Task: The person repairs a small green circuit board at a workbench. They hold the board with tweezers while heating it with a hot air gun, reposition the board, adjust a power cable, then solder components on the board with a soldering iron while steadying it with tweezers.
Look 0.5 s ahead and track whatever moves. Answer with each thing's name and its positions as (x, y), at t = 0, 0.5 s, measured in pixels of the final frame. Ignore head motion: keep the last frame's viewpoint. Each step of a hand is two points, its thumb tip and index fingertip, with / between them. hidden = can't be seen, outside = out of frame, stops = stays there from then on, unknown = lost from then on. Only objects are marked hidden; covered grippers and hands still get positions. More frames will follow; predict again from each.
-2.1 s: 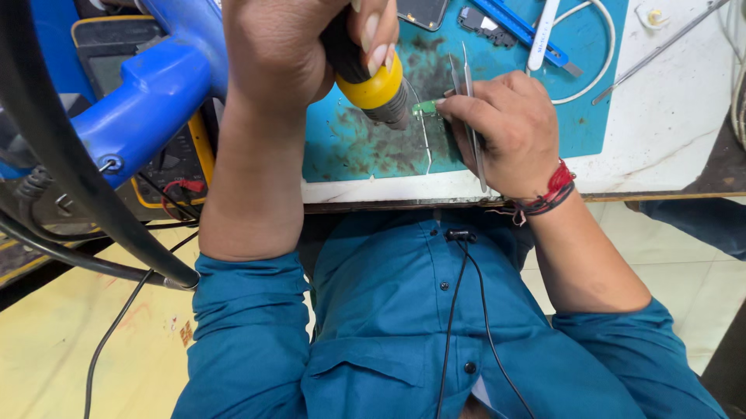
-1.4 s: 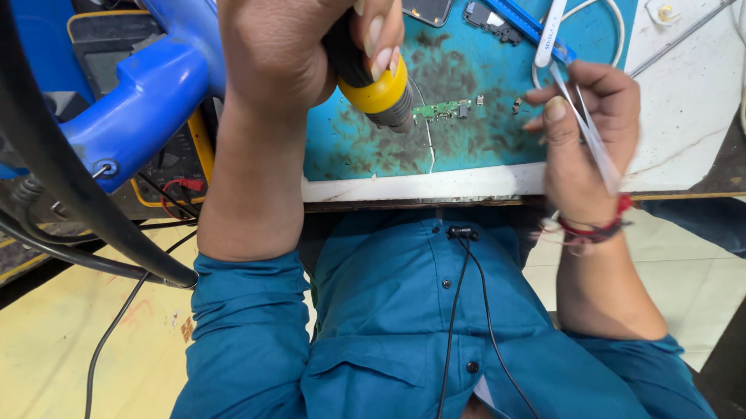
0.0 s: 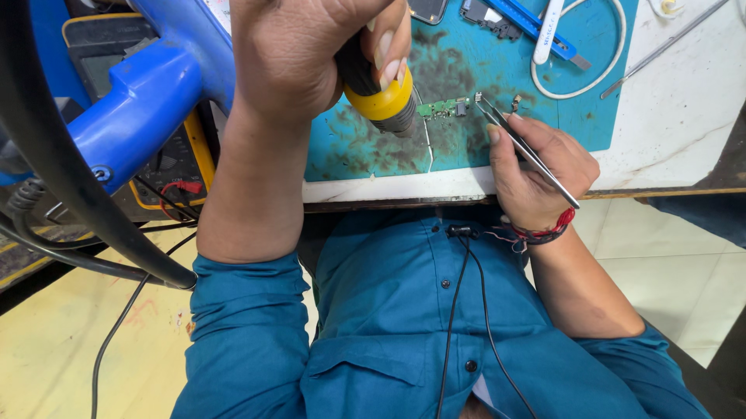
metal tweezers: (528, 152) (545, 142)
right hand: (493, 126)/(512, 118) (512, 123)/(525, 111)

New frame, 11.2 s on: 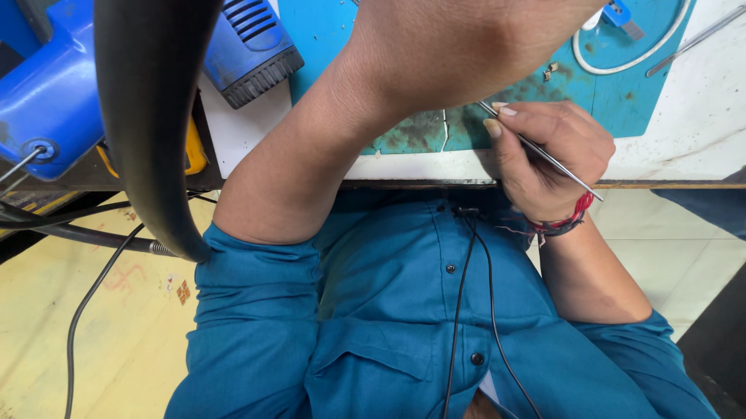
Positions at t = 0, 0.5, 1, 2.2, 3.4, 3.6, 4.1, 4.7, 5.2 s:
yellow and black hot air gun with hose: hidden hidden (428, 28) (375, 80) outside outside outside stops
metal tweezers: (536, 149) (531, 145) (530, 144) (533, 136) (532, 121) (533, 121) (531, 122) (527, 124) (528, 130)
right hand: (496, 118)/(507, 113) (489, 116)/(503, 114) (491, 118)/(505, 116) (493, 109)/(503, 106) (491, 97)/(500, 98) (492, 99)/(500, 99) (491, 99)/(502, 99) (485, 104)/(496, 100) (486, 109)/(496, 103)

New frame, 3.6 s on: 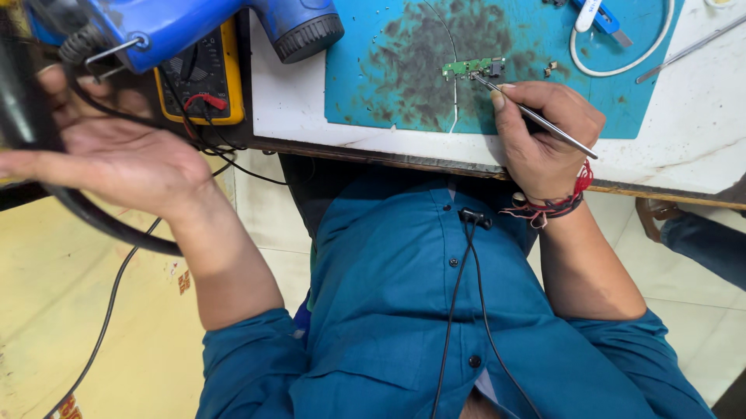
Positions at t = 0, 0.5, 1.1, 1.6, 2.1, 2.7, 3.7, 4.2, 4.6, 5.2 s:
yellow and black hot air gun with hose: (12, 19) (73, 8) stops
metal tweezers: (535, 116) (533, 118) (530, 119) (530, 122) (534, 133) (549, 151) (512, 121) (495, 22) (542, 24) (635, 28)
small metal charging connector: (473, 76) (474, 75) (473, 76) (472, 77) (472, 82) (473, 93) (474, 70) stops
round blue flux tin: hidden hidden hidden hidden outside outside hidden hidden hidden (532, 3)
left hand: outside/(40, 73) (65, 109)/(134, 77) (355, 178)/(279, 151) (362, 184)/(360, 177) (364, 184)/(363, 171) (368, 191)/(365, 178) (363, 177)/(361, 169) stops
right hand: (500, 95)/(507, 95) (498, 94)/(508, 95) (493, 99)/(503, 95) (494, 103)/(502, 97) (498, 117)/(509, 107) (513, 131)/(525, 124) (477, 134)/(491, 100) (481, 36)/outside unknown

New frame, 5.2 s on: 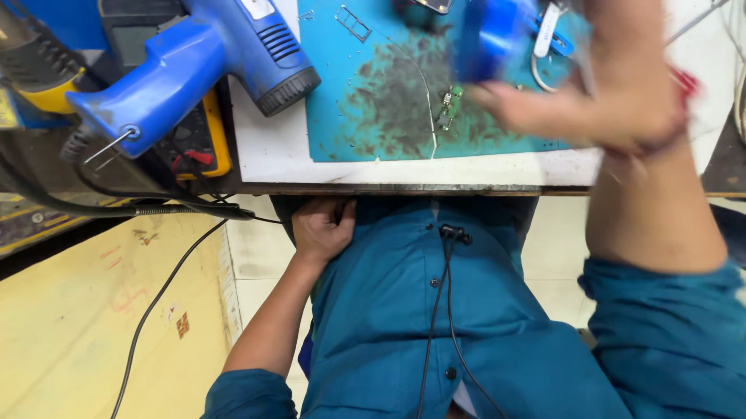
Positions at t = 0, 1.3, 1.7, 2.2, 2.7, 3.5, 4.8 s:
metal tweezers: (586, 64) (596, 175) (547, 184) (521, 153) (504, 147) (506, 148) (621, 165)
round blue flux tin: (492, 41) (592, 103) stops
left hand: (351, 201)/(348, 196) (397, 210)/(392, 207) (432, 186)/(428, 181) (441, 134)/(467, 56) (443, 139)/(445, 64) (441, 139)/(448, 67) (440, 136)/(445, 72)
right hand: (466, 90)/outside (569, 158)/(584, 148) (532, 183)/(540, 167) (499, 145)/(507, 130) (478, 139)/(485, 123) (478, 138)/(488, 125) (601, 143)/(615, 142)

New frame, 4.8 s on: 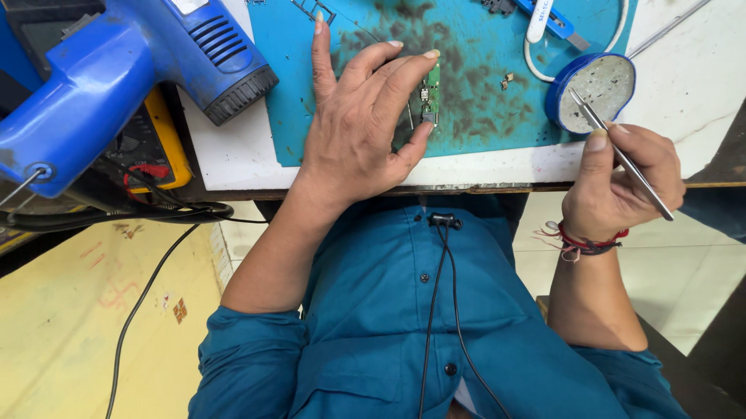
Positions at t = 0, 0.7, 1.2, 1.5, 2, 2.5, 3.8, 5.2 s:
metal tweezers: (621, 155) (625, 155) (522, 150) (503, 139) (500, 138) (500, 128) (513, 132) (647, 184)
right hand: (601, 131)/(616, 129) (605, 132)/(623, 130) (498, 138)/(509, 134) (470, 125)/(483, 118) (471, 125)/(483, 118) (468, 119)/(479, 106) (480, 118)/(490, 112) (626, 164)/(641, 162)

